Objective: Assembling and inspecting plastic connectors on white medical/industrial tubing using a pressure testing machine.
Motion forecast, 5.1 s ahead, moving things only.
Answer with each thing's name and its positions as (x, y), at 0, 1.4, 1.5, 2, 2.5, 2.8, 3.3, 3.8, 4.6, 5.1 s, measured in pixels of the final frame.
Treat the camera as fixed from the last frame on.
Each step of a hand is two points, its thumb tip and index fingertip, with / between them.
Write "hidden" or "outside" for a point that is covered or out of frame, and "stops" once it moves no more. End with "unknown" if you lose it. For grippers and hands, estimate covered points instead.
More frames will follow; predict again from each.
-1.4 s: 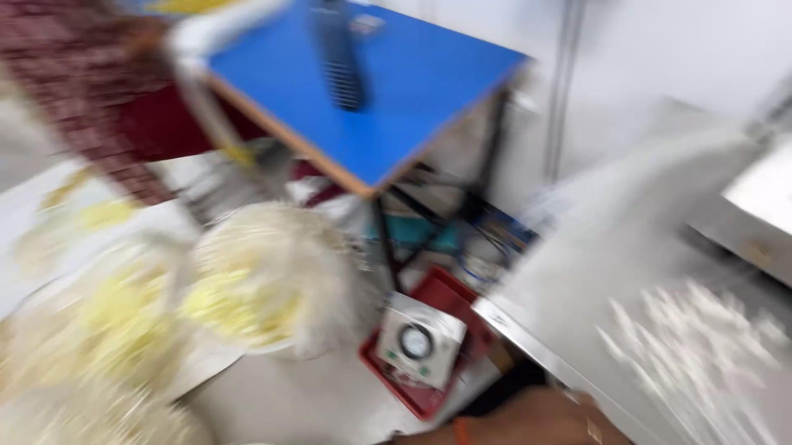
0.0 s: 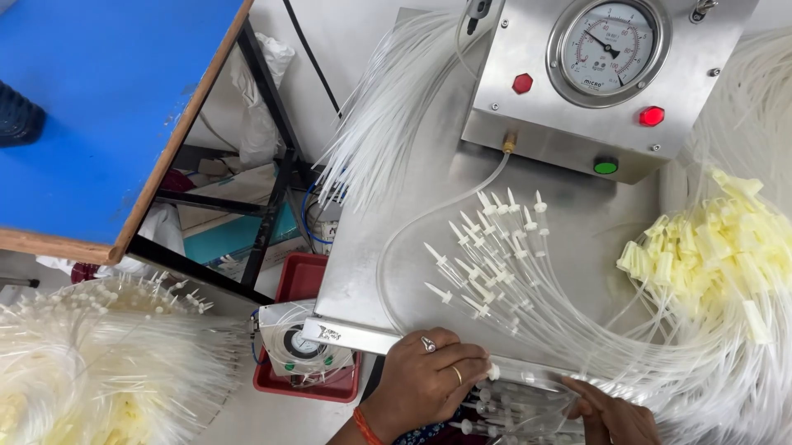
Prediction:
clear air hose of the pressure tester: (398, 232) (421, 232) (424, 230) (422, 220) (418, 211) (414, 219) (409, 217) (413, 237) (416, 240) (406, 225)
clear tube with white spike connector: hidden (517, 407) (516, 412) (517, 419) (502, 387) (521, 386) (523, 381) (496, 413) hidden hidden
clear tube with white spike connector: (463, 307) (463, 307) (463, 307) (463, 307) (463, 307) (463, 307) (463, 307) (463, 307) (505, 424) (485, 389)
left hand: (482, 377)/(483, 368) (479, 401)/(476, 390) (487, 408)/(486, 398) (491, 419)/(493, 407) (473, 386)/(474, 377) (484, 381)/(489, 371) (488, 383)/(490, 368) (463, 414)/(465, 406) (454, 414)/(452, 399) (446, 391)/(453, 385)
right hand: (579, 393)/(572, 375) (520, 420)/(524, 395) (519, 422)/(523, 399) (503, 429)/(495, 405) (544, 402)/(555, 384) (573, 408)/(559, 383) (573, 398)/(558, 383) (555, 386)/(556, 368) (494, 416)/(496, 394) (534, 407)/(543, 397)

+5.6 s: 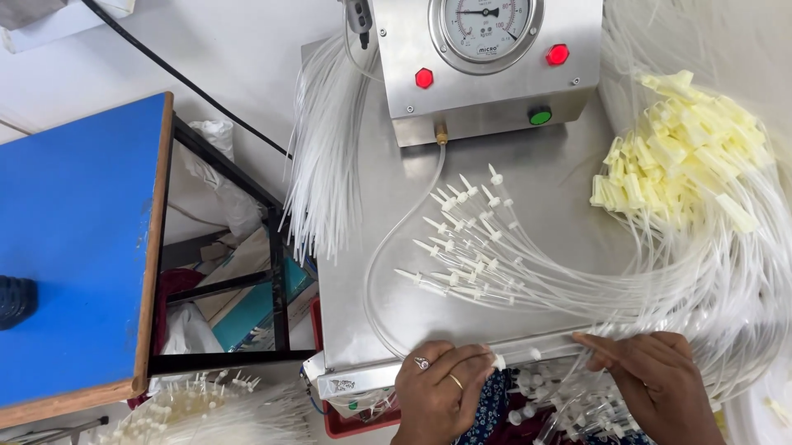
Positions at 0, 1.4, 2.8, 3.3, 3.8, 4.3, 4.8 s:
clear air hose of the pressure tester: (385, 241) (417, 256) (377, 253) (381, 242) (377, 252) (418, 269) (390, 257)
clear tube with white spike connector: (522, 357) (540, 432) hidden hidden hidden hidden hidden
clear tube with white spike connector: hidden hidden (511, 362) (512, 355) (505, 363) (545, 439) hidden
left hand: (487, 366)/(488, 359) (516, 437)/(511, 427) (477, 376)/(472, 363) (481, 366)/(475, 356) (473, 377)/(469, 367) outside/(508, 438) (467, 399)/(461, 387)
right hand: (605, 363)/(582, 331) (426, 317)/(434, 283) (600, 361)/(604, 351) (593, 362)/(572, 326) (593, 352)/(582, 329) (487, 323)/(491, 298) (510, 391)/(498, 359)

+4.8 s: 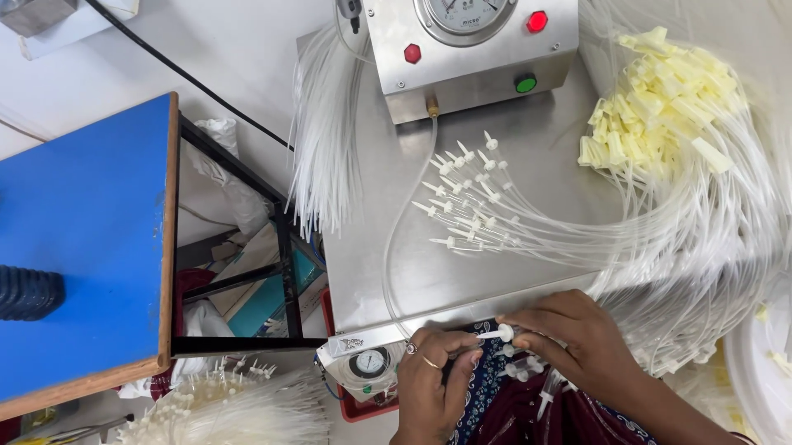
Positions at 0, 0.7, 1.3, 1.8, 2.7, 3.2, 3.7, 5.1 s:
clear air hose of the pressure tester: (398, 222) (397, 223) (385, 216) (384, 213) (420, 238) (410, 240) (411, 237) (387, 222)
clear tube with white spike connector: (520, 331) (528, 353) (524, 316) (524, 311) (558, 379) hidden hidden hidden
clear tube with white spike connector: hidden hidden hidden hidden hidden (533, 334) (552, 345) (540, 312)
left hand: (477, 351)/(471, 340) (500, 358)/(495, 349) (491, 322)/(490, 312) (490, 318)/(488, 312) (527, 390)/(524, 380) (523, 380)/(510, 358) (499, 359)/(495, 344) (506, 318)/(504, 315)
right hand: (519, 343)/(506, 314) (527, 358)/(522, 339) (590, 316)/(578, 289) (590, 312)/(571, 292) (515, 264)/(519, 245) (537, 349)/(520, 309) (557, 358)/(546, 327) (617, 301)/(600, 289)

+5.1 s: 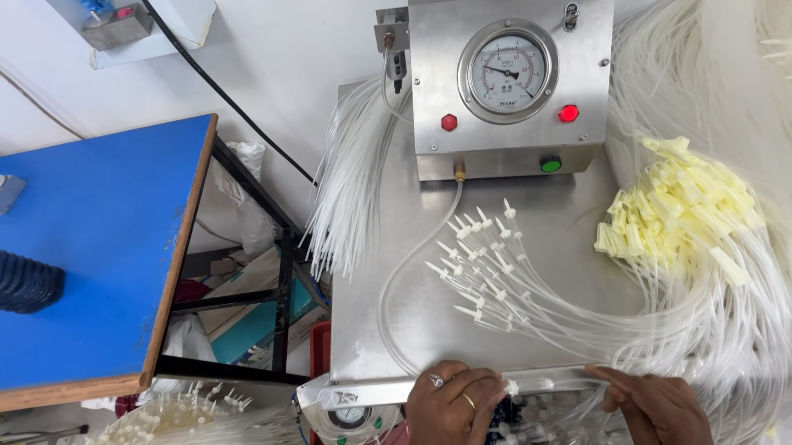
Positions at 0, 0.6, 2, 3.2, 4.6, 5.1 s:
clear air hose of the pressure tester: (394, 269) (438, 296) (404, 281) (406, 266) (418, 292) (409, 283)
clear tube with white spike connector: (536, 384) outside hidden hidden hidden hidden
clear tube with white spike connector: hidden hidden (521, 399) (546, 394) outside hidden
clear tube with white spike connector: hidden hidden (504, 363) (504, 363) (508, 371) (537, 421)
left hand: (501, 389)/(499, 385) outside (474, 407)/(468, 389) (512, 395)/(508, 387) outside (495, 430)/(491, 415)
right hand: (615, 385)/(599, 369) (534, 334)/(537, 320) (531, 406)/(524, 382) (630, 405)/(607, 377) (502, 379)/(503, 360) (534, 431)/(525, 397)

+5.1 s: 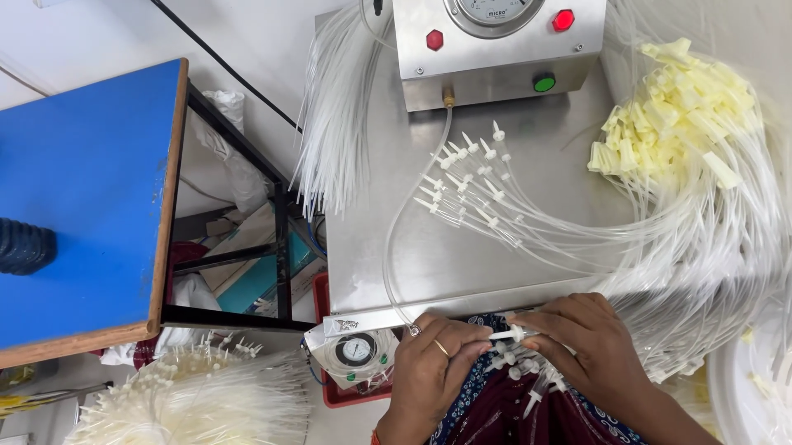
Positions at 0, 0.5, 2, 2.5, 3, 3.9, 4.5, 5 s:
clear air hose of the pressure tester: (398, 214) (402, 207) (385, 206) (418, 233) (393, 218) (377, 206) (374, 208) (410, 227)
clear tube with white spike connector: (530, 333) (536, 339) (526, 311) (546, 375) hidden hidden hidden hidden
clear tube with white spike connector: hidden hidden hidden (495, 265) (516, 337) (510, 313) (509, 311) (538, 372)
left hand: (489, 344)/(485, 331) (501, 346)/(496, 336) (497, 317)/(494, 309) (514, 383)/(510, 373) (475, 344)/(469, 333) (479, 317)/(479, 308) (477, 315)/(477, 308) (508, 380)/(505, 370)
right hand: (527, 345)/(517, 315) (532, 349)/(524, 321) (579, 313)/(568, 294) (499, 293)/(499, 252) (523, 349)/(512, 319) (575, 312)/(561, 291) (569, 310)/(557, 288) (508, 265)/(512, 235)

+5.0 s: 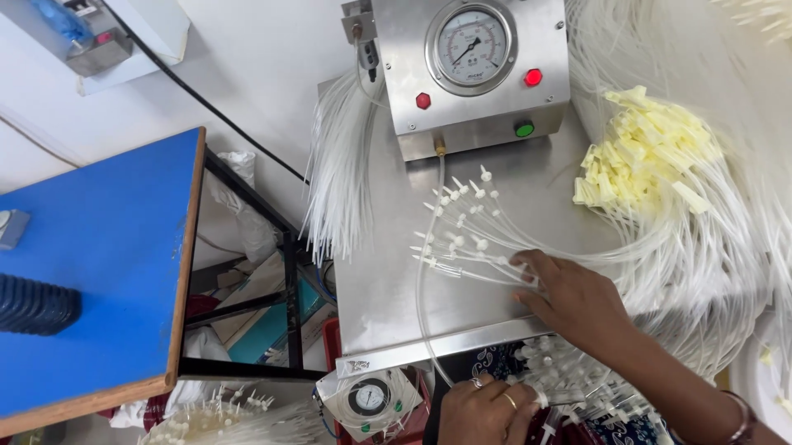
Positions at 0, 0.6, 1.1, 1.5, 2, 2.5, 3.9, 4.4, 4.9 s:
clear air hose of the pressure tester: (422, 262) (401, 248) (405, 252) (407, 248) (385, 245) (386, 250) (402, 255) (406, 255) (387, 248)
clear tube with white spike connector: hidden (514, 344) (531, 363) (550, 355) (513, 350) (520, 345) hidden hidden hidden
clear tube with white spike connector: hidden hidden hidden hidden hidden hidden (486, 273) (521, 357) (498, 348)
left hand: (530, 409)/(526, 399) (471, 366)/(463, 355) (507, 373)/(495, 367) (506, 373)/(493, 358) (479, 354)/(472, 342) (491, 348)/(484, 342) (476, 377)/(469, 360) (472, 368)/(470, 356) (466, 356)/(467, 349)
right hand: (519, 293)/(520, 264) (540, 354)/(529, 326) (549, 366)/(540, 349) (576, 360)/(567, 338) (595, 342)/(605, 342) (593, 333)/(575, 313) (494, 287)/(487, 264) (533, 365)/(522, 339) (581, 343)/(594, 339)

